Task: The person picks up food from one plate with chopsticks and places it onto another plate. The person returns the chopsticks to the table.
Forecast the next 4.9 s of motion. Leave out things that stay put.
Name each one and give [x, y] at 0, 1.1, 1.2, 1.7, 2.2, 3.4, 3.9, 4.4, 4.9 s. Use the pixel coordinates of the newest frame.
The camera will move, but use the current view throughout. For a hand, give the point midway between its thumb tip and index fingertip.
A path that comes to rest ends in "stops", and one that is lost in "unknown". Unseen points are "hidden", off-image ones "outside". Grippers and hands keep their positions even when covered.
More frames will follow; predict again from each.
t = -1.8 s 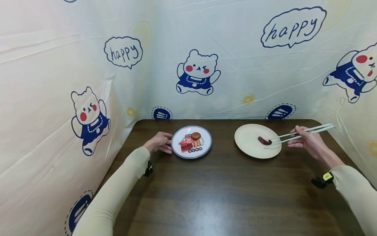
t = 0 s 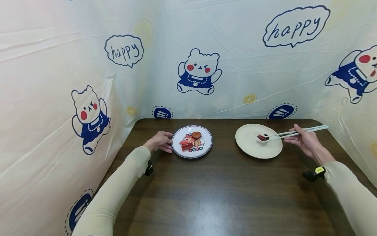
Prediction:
pair of pale green chopsticks: [296, 133] [288, 125] [287, 124] [280, 122] [272, 122] [249, 121] [241, 121] [235, 121] [230, 124]
dark red curled food piece: [263, 138] [258, 132] [256, 131] [251, 130] [244, 129] [224, 132] [216, 132] [212, 134] [208, 138]
right hand: [288, 128] [281, 121] [280, 120] [274, 119] [265, 117] [243, 116] [235, 116] [229, 117] [223, 119]

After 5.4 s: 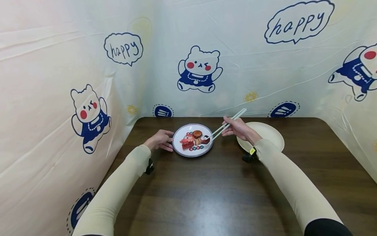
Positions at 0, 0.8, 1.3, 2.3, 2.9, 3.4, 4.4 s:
pair of pale green chopsticks: [227, 125] [223, 128] [222, 128] [223, 126] [232, 126] [238, 128] [241, 141]
right hand: [218, 121] [214, 124] [213, 124] [214, 122] [222, 123] [228, 124] [227, 139]

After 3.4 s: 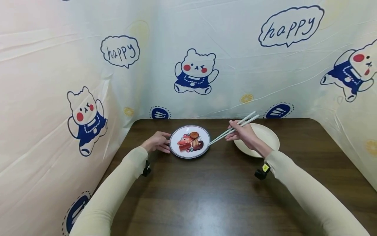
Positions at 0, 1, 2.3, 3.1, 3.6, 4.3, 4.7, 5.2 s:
pair of pale green chopsticks: [234, 128] [237, 142] [226, 163] [225, 165] stops
right hand: [225, 125] [224, 140] [220, 163] [219, 168] stops

